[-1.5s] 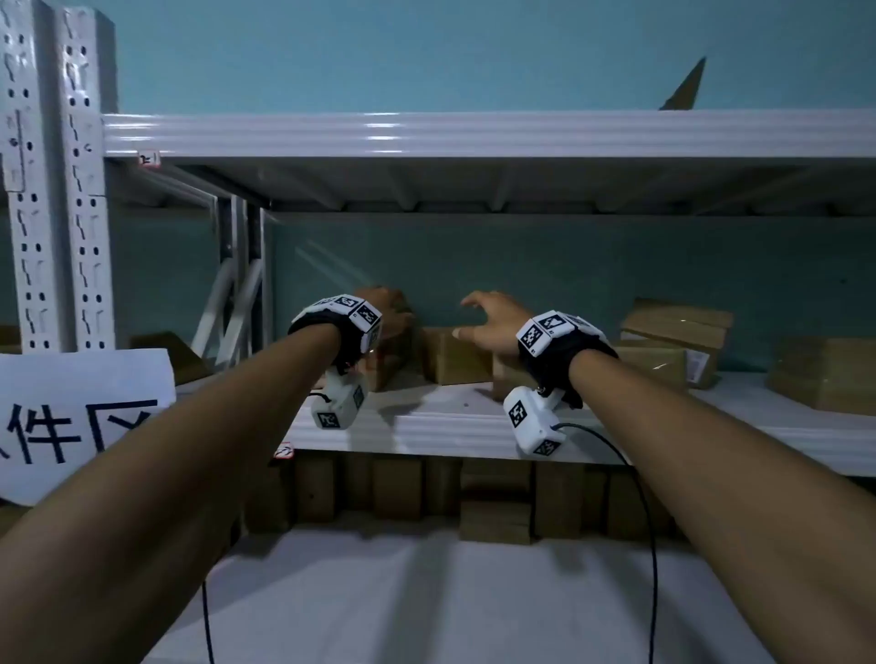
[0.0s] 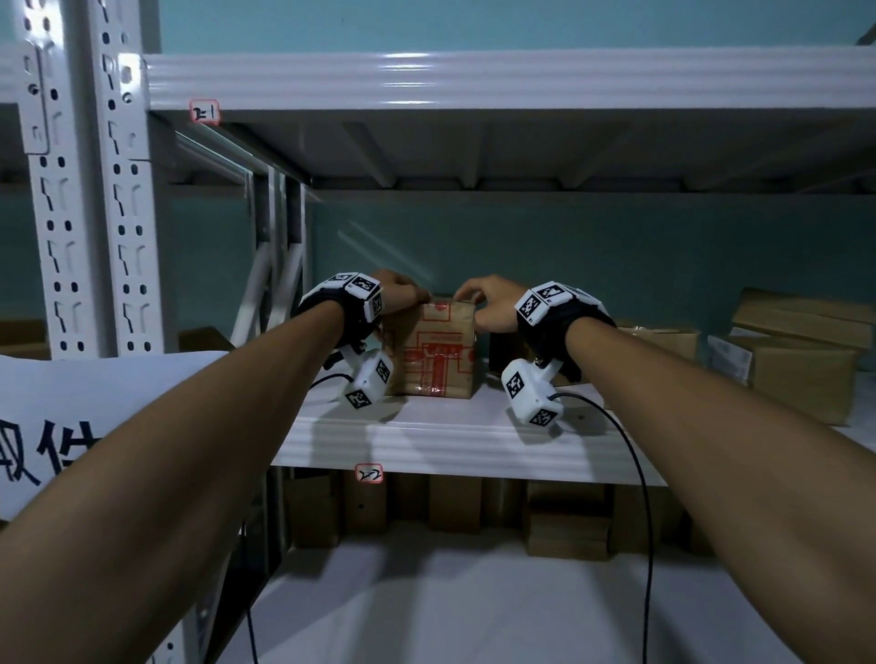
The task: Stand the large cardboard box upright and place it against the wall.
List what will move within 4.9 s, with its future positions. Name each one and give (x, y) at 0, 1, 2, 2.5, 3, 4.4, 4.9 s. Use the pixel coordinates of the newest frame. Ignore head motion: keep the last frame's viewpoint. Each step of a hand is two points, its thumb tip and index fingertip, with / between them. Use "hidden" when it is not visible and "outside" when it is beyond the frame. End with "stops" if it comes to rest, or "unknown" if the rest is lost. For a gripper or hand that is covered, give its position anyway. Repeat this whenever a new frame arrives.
large cardboard box with red print: (433, 349) (442, 295) (451, 276) (442, 277) (443, 281) (434, 284) (433, 283)
left hand: (432, 295)/(424, 303) (409, 226)/(401, 251) (435, 187)/(419, 207) (425, 249)/(413, 226) (426, 271)/(422, 228) (425, 289)/(407, 246) (412, 271)/(395, 259)
right hand: (455, 320)/(455, 299) (487, 270)/(478, 247) (504, 202)/(500, 203) (464, 226)/(477, 221) (463, 272)/(468, 261) (458, 296)/(471, 288) (458, 299)/(466, 281)

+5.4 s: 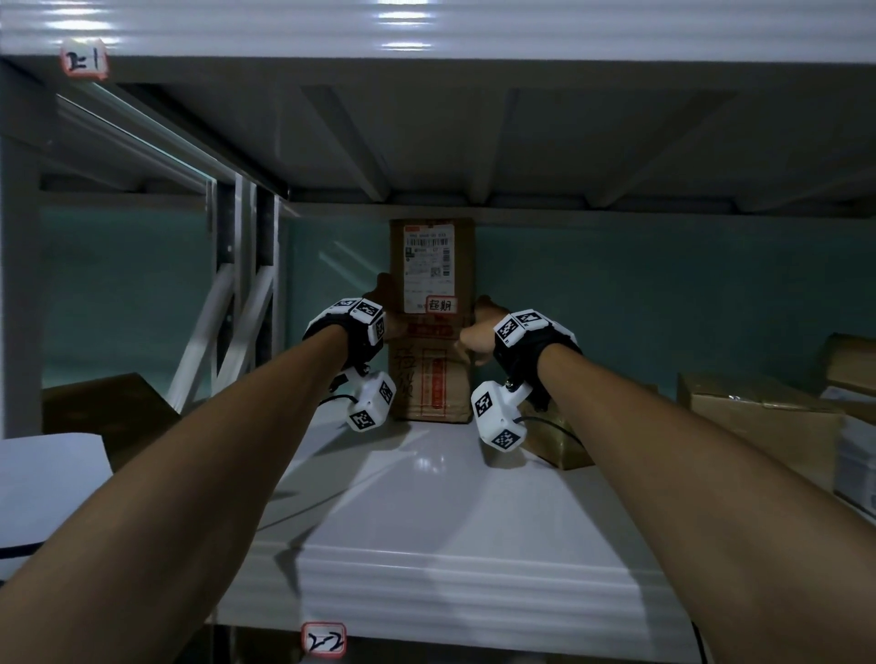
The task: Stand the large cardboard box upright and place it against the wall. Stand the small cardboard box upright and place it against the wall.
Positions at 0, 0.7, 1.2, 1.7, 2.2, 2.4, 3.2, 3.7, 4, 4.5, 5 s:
large cardboard box with red print: (431, 322) (434, 321) (458, 297) stops
small cardboard box with handwritten label: (558, 438) (558, 438) (558, 438) (558, 438) (558, 438) (558, 438) (588, 416) (599, 384) (604, 353) (584, 355) (572, 372)
left hand: (408, 315)/(388, 284) (422, 316)/(390, 261) (417, 316)/(417, 254) (499, 309)/(466, 302) (555, 350)/(528, 332) (562, 368)/(539, 351) (568, 371)/(562, 371) (571, 334)/(549, 342) (577, 282)/(552, 313) (586, 277)/(553, 299) (560, 288)/(517, 308)
right hand: (461, 339)/(463, 336) (476, 323)/(505, 287) (535, 308)/(563, 267) (597, 319)/(615, 291) (594, 344)/(608, 324) (592, 358)/(609, 336) (590, 372)/(603, 359) (578, 364)/(588, 332) (606, 273)/(616, 305) (624, 251)/(611, 297) (555, 303)/(575, 323)

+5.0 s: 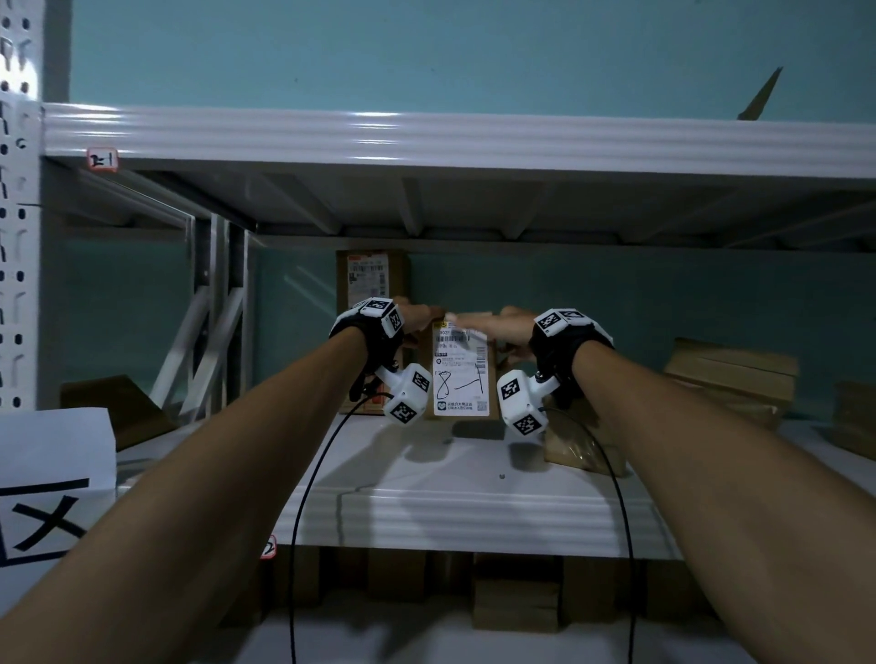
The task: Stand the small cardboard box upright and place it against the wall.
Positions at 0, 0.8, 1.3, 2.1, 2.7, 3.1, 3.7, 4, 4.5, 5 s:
small cardboard box with handwritten label: (463, 368) (450, 384) (444, 381) (441, 377) (436, 376) (437, 376) (435, 375) stops
left hand: (448, 306)/(424, 321) (435, 349)/(431, 337) (428, 350)/(426, 338) (421, 347)/(425, 332) (414, 350)/(416, 333) (412, 341)/(415, 322) (415, 351)/(414, 330) stops
right hand: (439, 316)/(477, 332) (448, 389)/(466, 347) (447, 382)/(471, 339) (449, 372)/(464, 339) (445, 375)/(457, 333) (443, 376)/(454, 332) (452, 375)/(453, 351) (437, 381)/(443, 346) (445, 377)/(459, 339) (439, 379)/(451, 329)

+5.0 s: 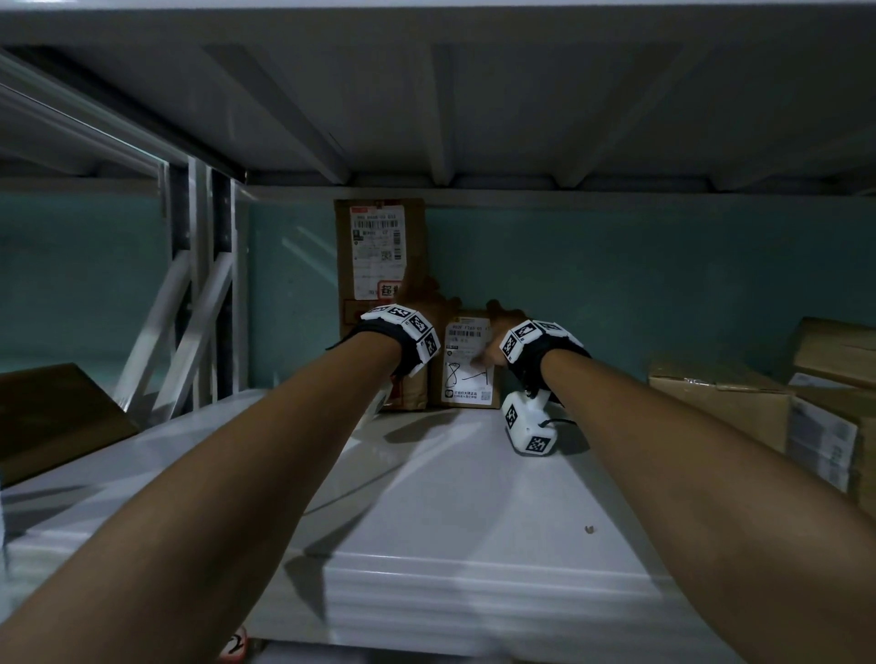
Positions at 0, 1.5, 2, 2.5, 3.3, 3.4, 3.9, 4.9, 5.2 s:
small cardboard box with handwritten label: (465, 359) (627, 447) stops
small cardboard box with white label: (725, 403) (725, 403) (725, 403) (725, 403) (766, 449) (771, 448) (705, 432) (610, 321) (585, 324)
right hand: (474, 366)/(487, 303) (506, 318)/(527, 270) (577, 295)/(602, 269) (642, 300)/(672, 277) (746, 362)/(765, 337) (748, 373)/(771, 349) (759, 344)/(736, 357) (660, 319)/(657, 339) (681, 325)/(652, 317)

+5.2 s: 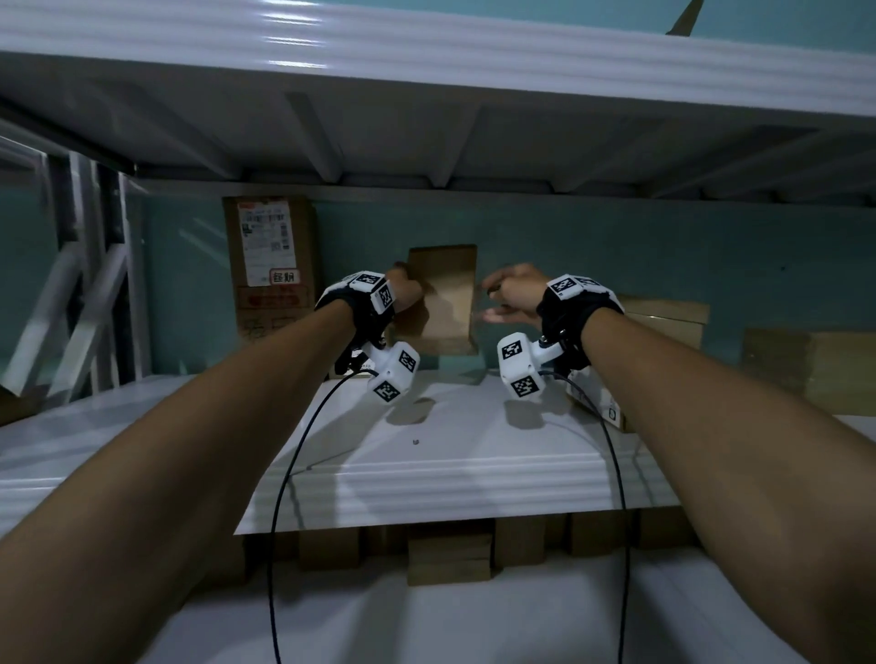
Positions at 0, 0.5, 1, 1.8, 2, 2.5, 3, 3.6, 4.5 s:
small cardboard box with white label: (439, 300) (456, 300) (465, 313) (460, 276) (460, 299) (428, 337) (412, 335) (406, 333) (401, 332)
left hand: (430, 287)/(409, 286) (470, 305)/(433, 295) (465, 307)/(460, 284) (461, 269)/(438, 260) (459, 283)/(437, 263) (426, 310)/(416, 288) (404, 295)/(405, 285) (394, 295)/(404, 289) (392, 296)/(402, 282)
right hand: (500, 297)/(480, 292) (479, 299)/(489, 277) (453, 261)/(475, 285) (481, 270)/(494, 310) (486, 312)/(483, 317) (439, 334)/(449, 273) (431, 331)/(433, 299) (428, 332)/(425, 304) (426, 322)/(448, 265)

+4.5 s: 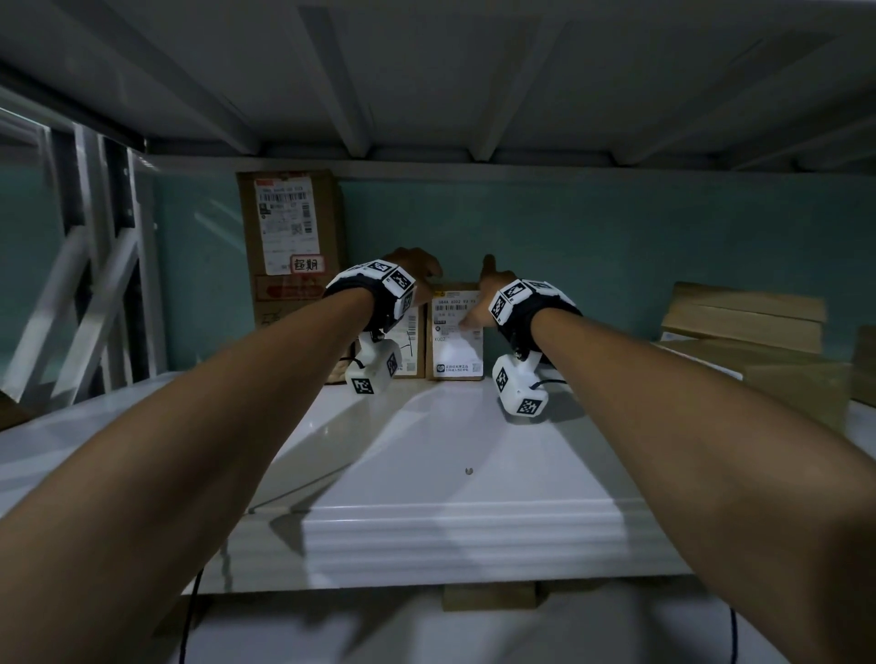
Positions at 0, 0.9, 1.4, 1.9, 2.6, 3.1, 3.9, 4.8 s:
small cardboard box with white label: (456, 333) (642, 364) stops
small cardboard box with white label: (732, 426) (732, 426) (823, 427) (758, 402) (607, 320) (556, 319) (536, 344) (526, 339)
left hand: (429, 286)/(441, 271) (539, 291)/(545, 287) (594, 295)/(622, 291) (573, 301)/(600, 297) (542, 279)/(550, 269) (526, 288)/(532, 271) (510, 312)/(514, 296) (500, 306)/(503, 291)
right hand: (467, 316)/(493, 250) (599, 305)/(630, 290) (705, 353)/(738, 350) (676, 343)/(684, 340) (578, 270)/(591, 296) (565, 304)/(562, 256) (548, 330)/(541, 299) (541, 321)/(535, 293)

